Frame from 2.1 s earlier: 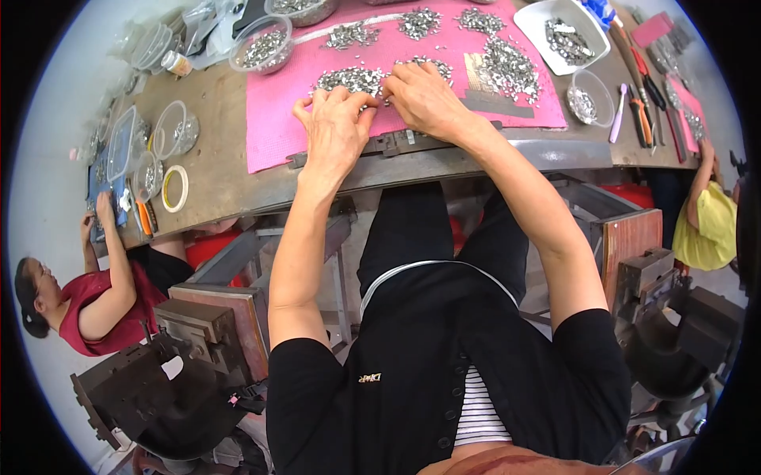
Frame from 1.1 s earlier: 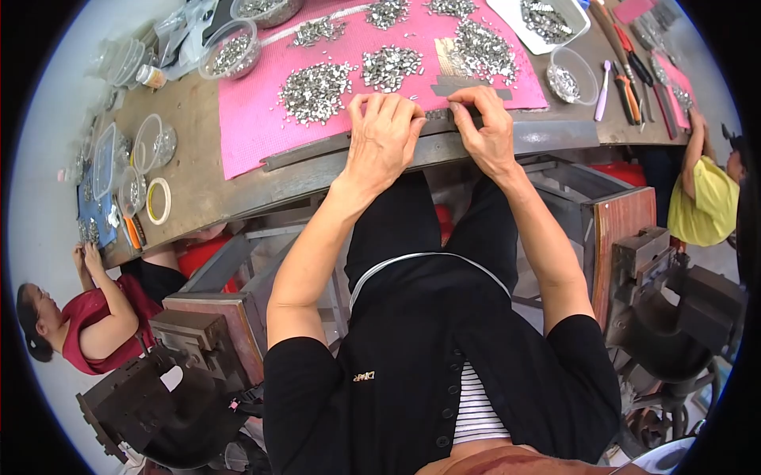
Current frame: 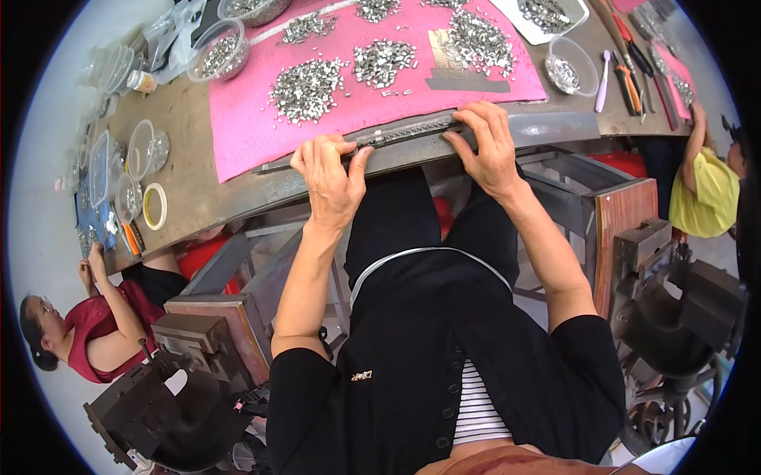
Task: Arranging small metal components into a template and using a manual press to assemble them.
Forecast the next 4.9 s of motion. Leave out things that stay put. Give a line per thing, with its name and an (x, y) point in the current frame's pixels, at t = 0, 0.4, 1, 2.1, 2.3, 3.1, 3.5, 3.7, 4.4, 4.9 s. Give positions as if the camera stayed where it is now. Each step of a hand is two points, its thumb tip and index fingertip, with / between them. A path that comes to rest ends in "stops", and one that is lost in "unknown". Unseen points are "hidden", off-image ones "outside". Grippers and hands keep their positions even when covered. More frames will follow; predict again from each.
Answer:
dark slotted metal template: (398, 134) (396, 133) (401, 124) (387, 127) (387, 126) (385, 126) (384, 126) (384, 125) (388, 125) (395, 123)
left hand: (368, 150)/(350, 145) (368, 150)/(350, 146) (386, 128)/(385, 120) (355, 95)/(356, 92) (361, 101)/(364, 95) (350, 102)/(351, 98) (346, 101)/(346, 95) (352, 99)/(352, 96) (359, 103)/(357, 100) (380, 126)/(381, 120)
right hand: (450, 133)/(457, 113) (451, 134)/(457, 113) (446, 125)/(449, 99) stops

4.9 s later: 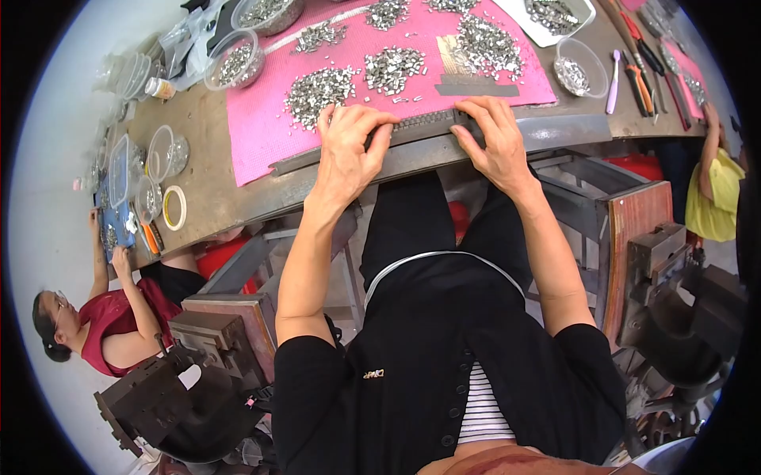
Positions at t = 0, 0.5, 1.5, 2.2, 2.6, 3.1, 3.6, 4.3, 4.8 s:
left hand: (392, 132)/(393, 126) (402, 148)/(375, 122) (385, 99)/(381, 93) (386, 96)/(380, 93) (388, 121)/(384, 114) (391, 132)/(389, 121) (396, 125)/(391, 120) (396, 117)/(391, 111) (385, 112)/(382, 106)
right hand: (458, 128)/(461, 103) (456, 127)/(459, 104) (424, 68)/(428, 63) (410, 111)/(405, 105) (406, 85)/(406, 73) (421, 84)/(423, 78) (411, 118)/(414, 113) (409, 87)/(416, 82) (419, 119)/(423, 113)

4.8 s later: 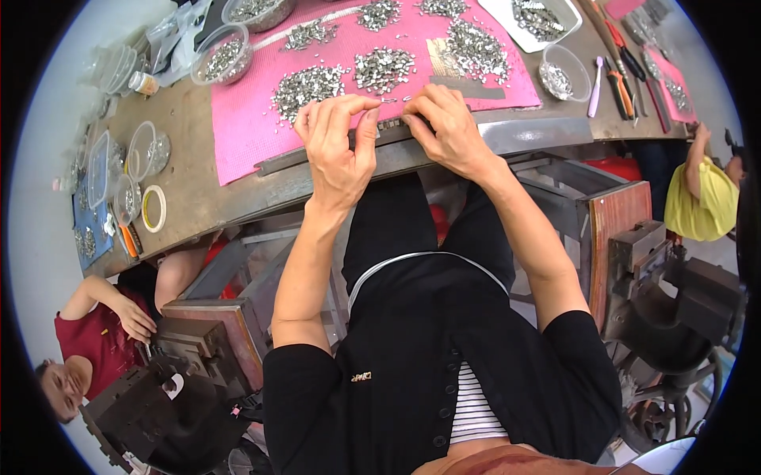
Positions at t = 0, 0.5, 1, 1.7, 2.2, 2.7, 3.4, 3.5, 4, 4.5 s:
left hand: (375, 110)/(373, 104) (257, 258)/(177, 159) (400, 137)/(400, 124) (403, 125)/(400, 115) (401, 128)/(399, 114) (375, 99)/(370, 94) (368, 98)/(362, 95) (367, 98)/(361, 95) (392, 109)/(391, 105) (406, 119)/(401, 114)
right hand: (407, 119)/(411, 114) (699, 321)/(728, 251) (490, 130)/(486, 116) (403, 81)/(409, 76) (409, 80)/(412, 75) (402, 78)/(405, 74) (416, 107)/(413, 101) (410, 84)/(402, 79) stops

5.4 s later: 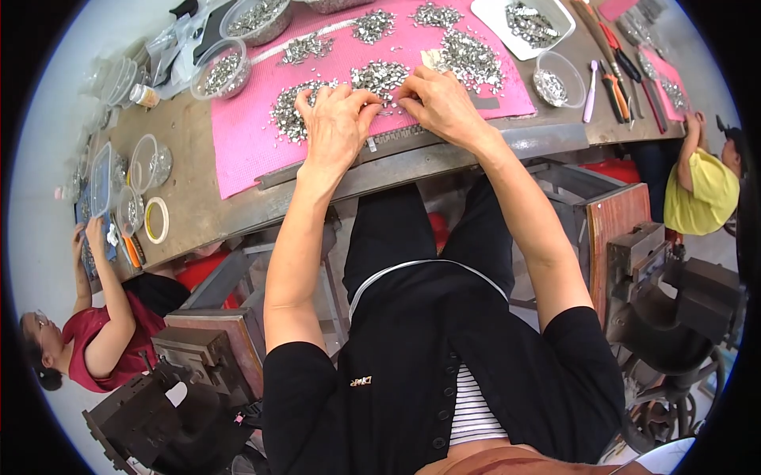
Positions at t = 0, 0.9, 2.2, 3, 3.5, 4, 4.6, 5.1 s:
dark slotted metal template: (390, 142) (390, 142) (390, 142) (390, 142) (398, 145) (413, 139) (440, 143) (404, 143)
left hand: (375, 108)/(374, 102) (370, 110)/(367, 102) (409, 133)/(408, 124) (368, 136)/(364, 129) (304, 176)/(282, 156) (380, 183)/(379, 148) (408, 159)/(411, 139) (383, 65)/(387, 57)
right hand: (403, 100)/(404, 94) (403, 100)/(403, 94) (431, 129)/(426, 120) (425, 106)/(424, 101) (436, 121)/(431, 115) (448, 108)/(452, 89) (450, 151)/(452, 156) (399, 48)/(400, 43)

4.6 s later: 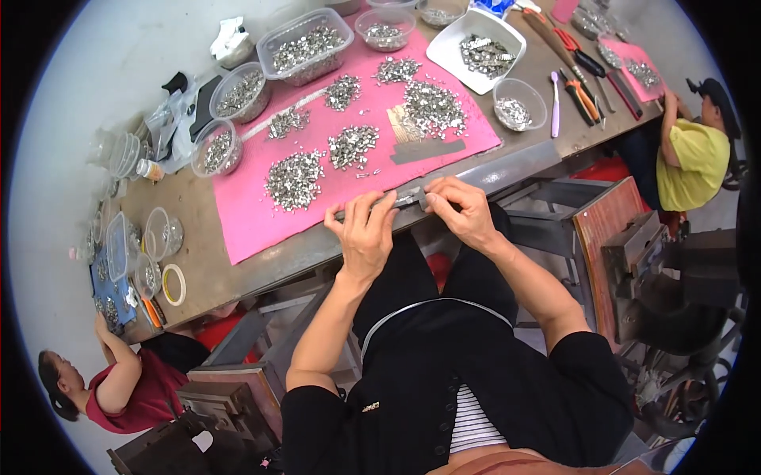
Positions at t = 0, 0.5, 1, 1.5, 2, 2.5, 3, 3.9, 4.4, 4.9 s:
dark slotted metal template: (402, 199) (372, 204) (372, 204) (372, 204) (381, 202) (395, 197) (399, 194) (373, 204) stops
left hand: (393, 210)/(391, 193) (356, 128)/(359, 120) (366, 117)/(364, 112) (388, 163)/(387, 157) (379, 165)/(377, 160) (391, 193)/(390, 187) (398, 204)/(396, 191) (356, 101)/(351, 98) (346, 147)/(343, 144) (349, 178)/(351, 172)
right hand: (426, 198)/(430, 202) (370, 107)/(371, 101) (403, 131)/(402, 123) (409, 177)/(409, 172) (405, 188)/(406, 183) (421, 177)/(413, 172) (424, 178)/(416, 175) (396, 97)/(390, 95) (383, 97)/(382, 91) (404, 180)/(405, 174)

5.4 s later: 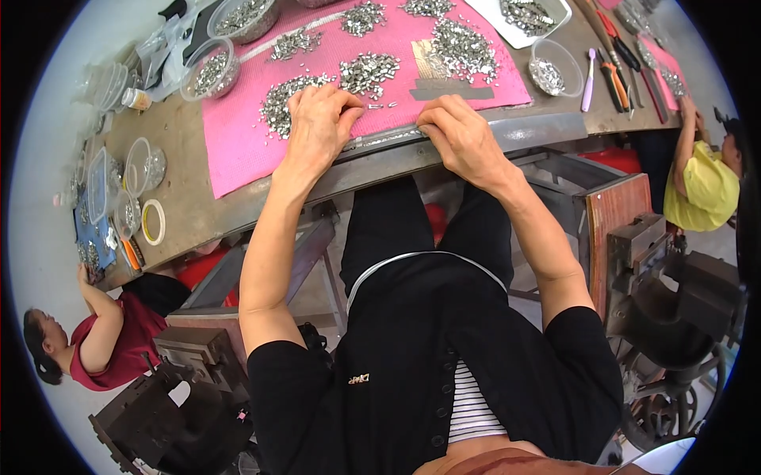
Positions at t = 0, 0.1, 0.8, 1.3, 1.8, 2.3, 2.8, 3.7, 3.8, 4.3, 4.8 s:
dark slotted metal template: (383, 140) (383, 140) (407, 134) (408, 134) (409, 131) (382, 140) stops
small silver metal piece: hidden hidden hidden hidden hidden (407, 142) (410, 149) (410, 152) (410, 153) (417, 156) (472, 133)
left hand: (358, 112)/(357, 105) (357, 111)/(355, 107) (400, 129)/(398, 125) (404, 129)/(401, 125) (399, 138)/(400, 130) (393, 140)/(407, 148) (403, 145)/(409, 162) (405, 149)/(410, 167) (406, 150)/(410, 167) (410, 150)/(412, 167) (406, 155)/(412, 169)
right hand: (425, 128)/(426, 121) (425, 129)/(426, 123) (441, 118)/(434, 112) unknown

